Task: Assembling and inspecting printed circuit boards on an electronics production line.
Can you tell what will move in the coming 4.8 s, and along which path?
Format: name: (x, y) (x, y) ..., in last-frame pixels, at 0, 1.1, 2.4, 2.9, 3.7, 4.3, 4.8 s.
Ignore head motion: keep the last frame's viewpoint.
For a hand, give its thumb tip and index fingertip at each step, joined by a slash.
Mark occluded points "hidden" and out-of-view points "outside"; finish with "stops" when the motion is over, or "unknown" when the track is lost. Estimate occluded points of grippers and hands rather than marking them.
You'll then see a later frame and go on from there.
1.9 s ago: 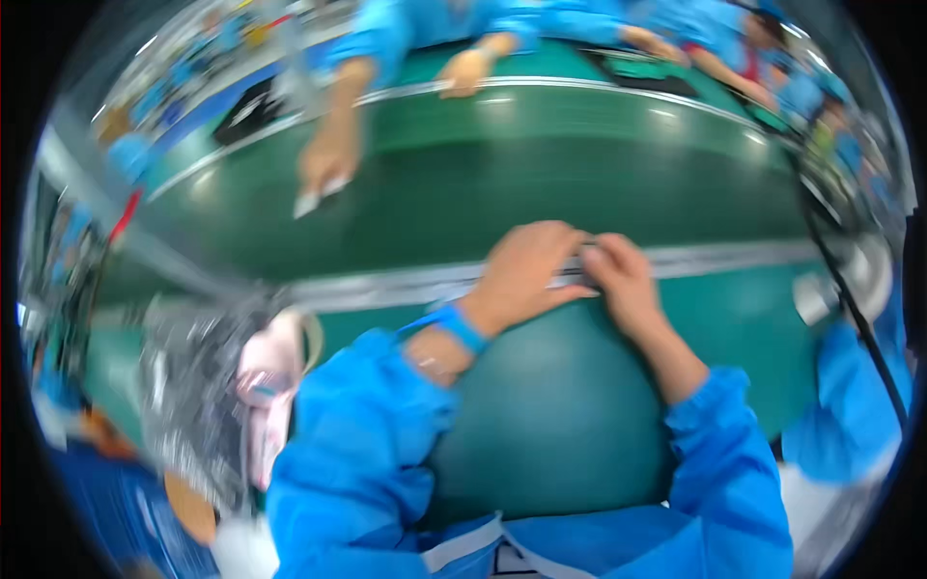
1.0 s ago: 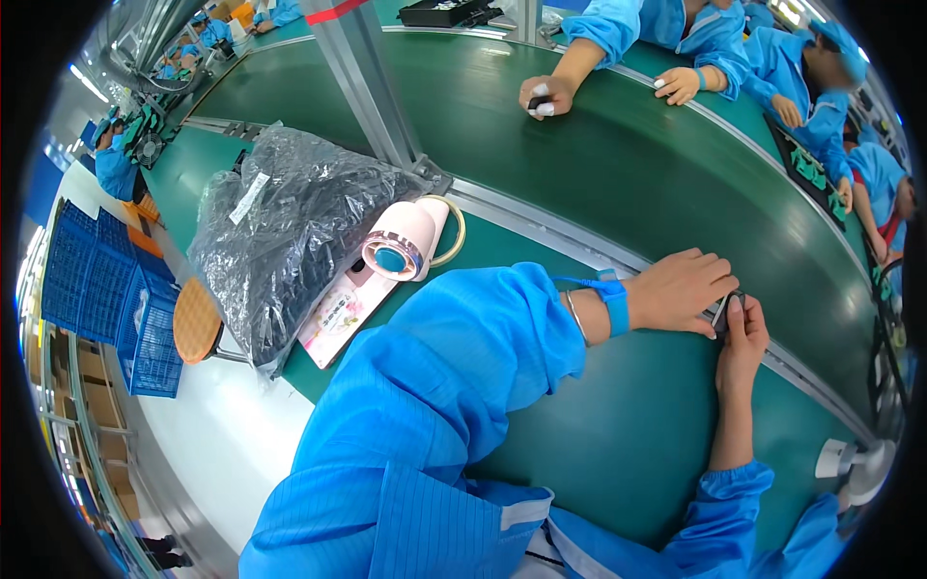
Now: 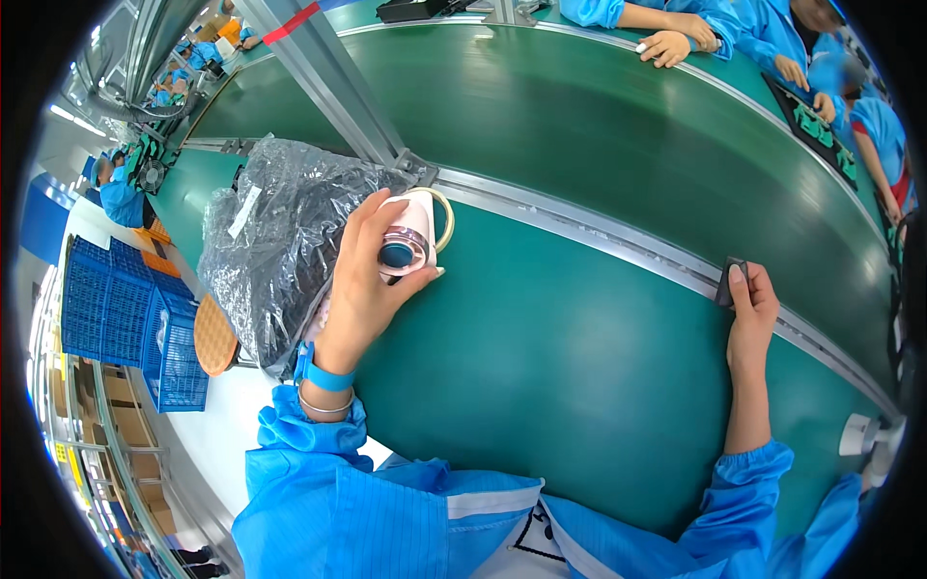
small flat black plastic piece: (730, 282) (719, 285) (710, 268) stops
left hand: (428, 273)/(404, 201) (725, 250)/(722, 242) (712, 233)/(695, 243) (720, 237)/(702, 247) stops
right hand: (737, 267)/(729, 271) (721, 273)/(718, 271) (715, 261)/(712, 258) stops

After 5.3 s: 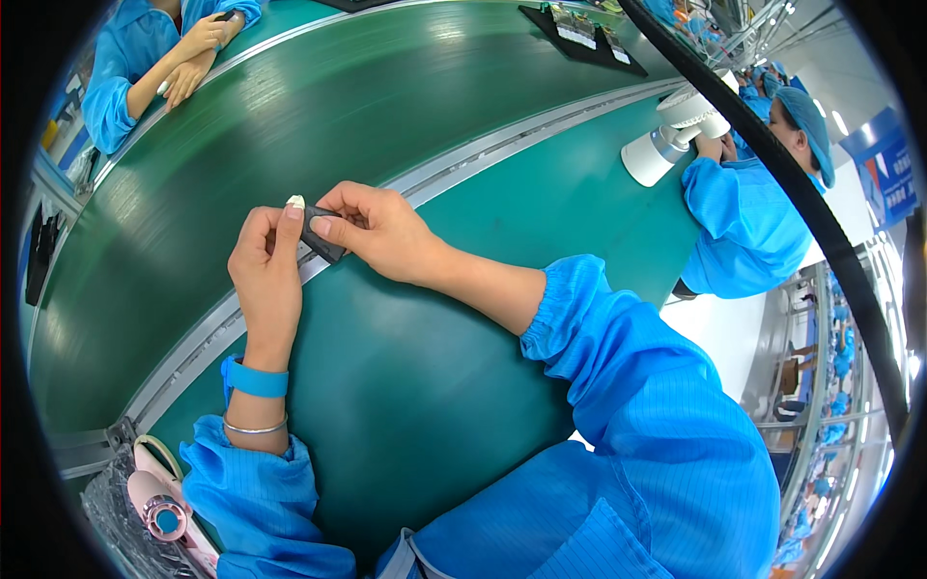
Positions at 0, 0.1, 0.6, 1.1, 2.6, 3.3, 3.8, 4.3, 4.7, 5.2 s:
small flat black plastic piece: (322, 234) (321, 234) (322, 237) (323, 233) (331, 232) (330, 216) (317, 266) (318, 253) stops
left hand: (293, 205)/(295, 231) (292, 205)/(294, 231) (294, 208)/(293, 233) (294, 204)/(294, 233) (302, 208)/(303, 228) (282, 203)/(282, 208) unknown
right hand: (318, 224)/(319, 219) (317, 224)/(318, 219) (317, 229)/(320, 225) (318, 226)/(321, 220) (323, 223)/(323, 213) (335, 223)/(335, 205) (325, 264)/(325, 252) (327, 256)/(329, 240) (325, 259)/(324, 243) (324, 258)/(321, 242)

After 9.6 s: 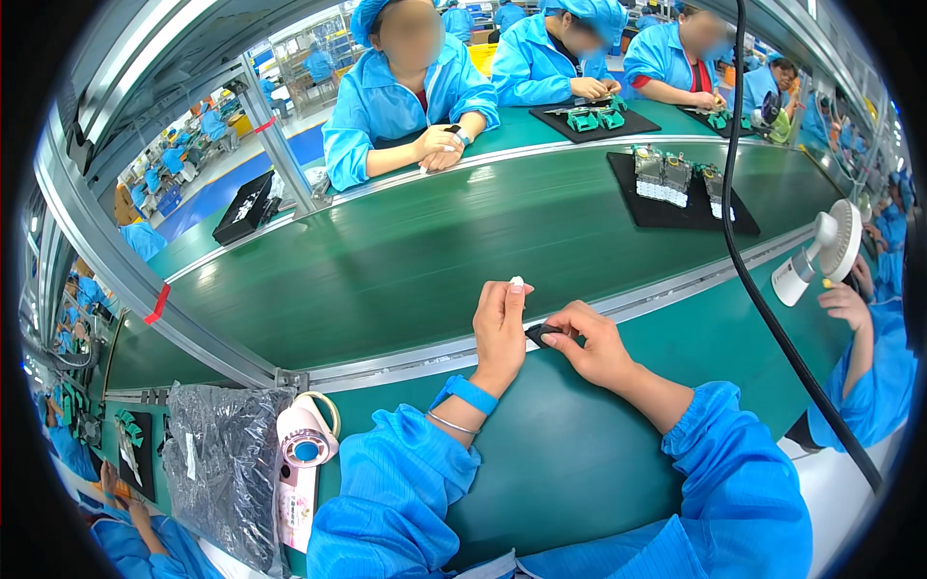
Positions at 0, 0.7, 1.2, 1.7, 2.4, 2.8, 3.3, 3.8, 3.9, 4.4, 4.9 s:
left hand: (514, 284)/(524, 295) (519, 281)/(529, 290) (534, 274)/(535, 288) (533, 270)/(534, 288) (533, 271)/(534, 288) (534, 271)/(534, 289) (536, 270)/(534, 288) (536, 270)/(535, 288) (536, 269)/(535, 287) (536, 275)/(534, 289) (529, 284)/(525, 291)
right hand: (547, 339)/(548, 328) (549, 339)/(553, 328) (568, 324)/(573, 320) (568, 318)/(571, 313) (570, 316)/(571, 309) (570, 315)/(571, 310) (571, 315)/(572, 305) (570, 314)/(571, 305) (570, 314)/(571, 305) (568, 326)/(572, 318) (546, 339)/(549, 327)

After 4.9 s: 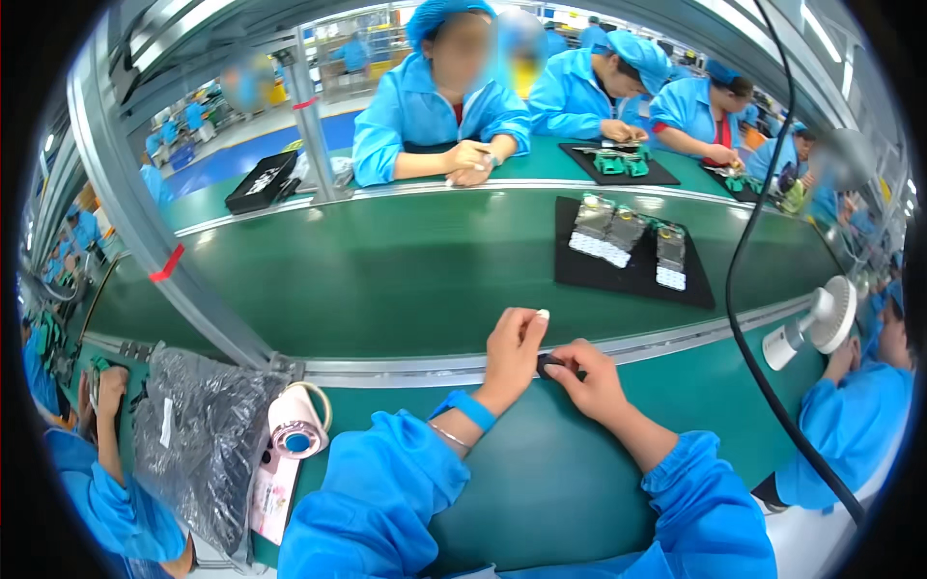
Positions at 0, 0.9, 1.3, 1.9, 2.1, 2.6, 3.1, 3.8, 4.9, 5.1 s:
black tray with three circuit boards: (630, 252) (630, 252) (630, 252) (630, 252) (630, 252) (590, 254) (578, 257) (528, 275) (505, 283) (505, 283)
left hand: (545, 316)/(539, 321) (544, 318)/(547, 333) (545, 316)/(550, 331) (547, 323)/(543, 328) (544, 318)/(540, 324) (554, 318)/(548, 324) (556, 321)/(550, 328) (584, 347)/(573, 347) (553, 321)/(547, 325) (555, 323)/(549, 327)
right hand: (551, 370)/(556, 360) (545, 377)/(549, 364) (553, 368)/(556, 358) (546, 372)/(549, 356) (602, 323)/(613, 306) (652, 306)/(670, 289) (664, 290)/(675, 282) (628, 310)/(639, 287) (554, 379)/(552, 368) (553, 377)/(551, 367)

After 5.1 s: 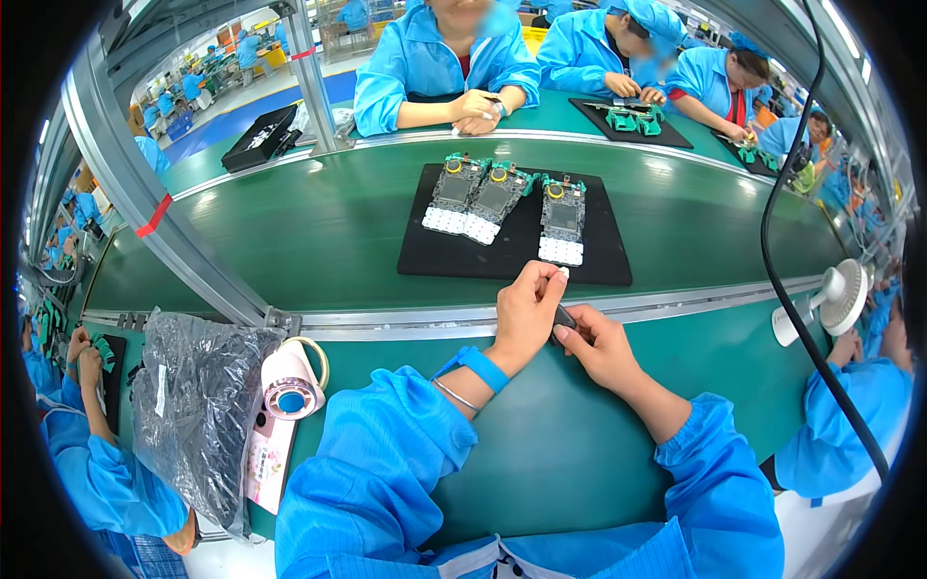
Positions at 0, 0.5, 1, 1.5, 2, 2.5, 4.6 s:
left hand: (561, 275)/(555, 279) (564, 278)/(556, 282) (567, 279)/(558, 283) (570, 281)/(558, 287) (568, 281)/(558, 284) (566, 277)/(556, 279) (534, 374)/(529, 378)
right hand: (558, 331)/(556, 320) (555, 332)/(554, 323) (556, 334)/(556, 328) (555, 333)/(555, 328) (553, 334)/(555, 331) (552, 333)/(554, 328) (554, 390)/(561, 391)

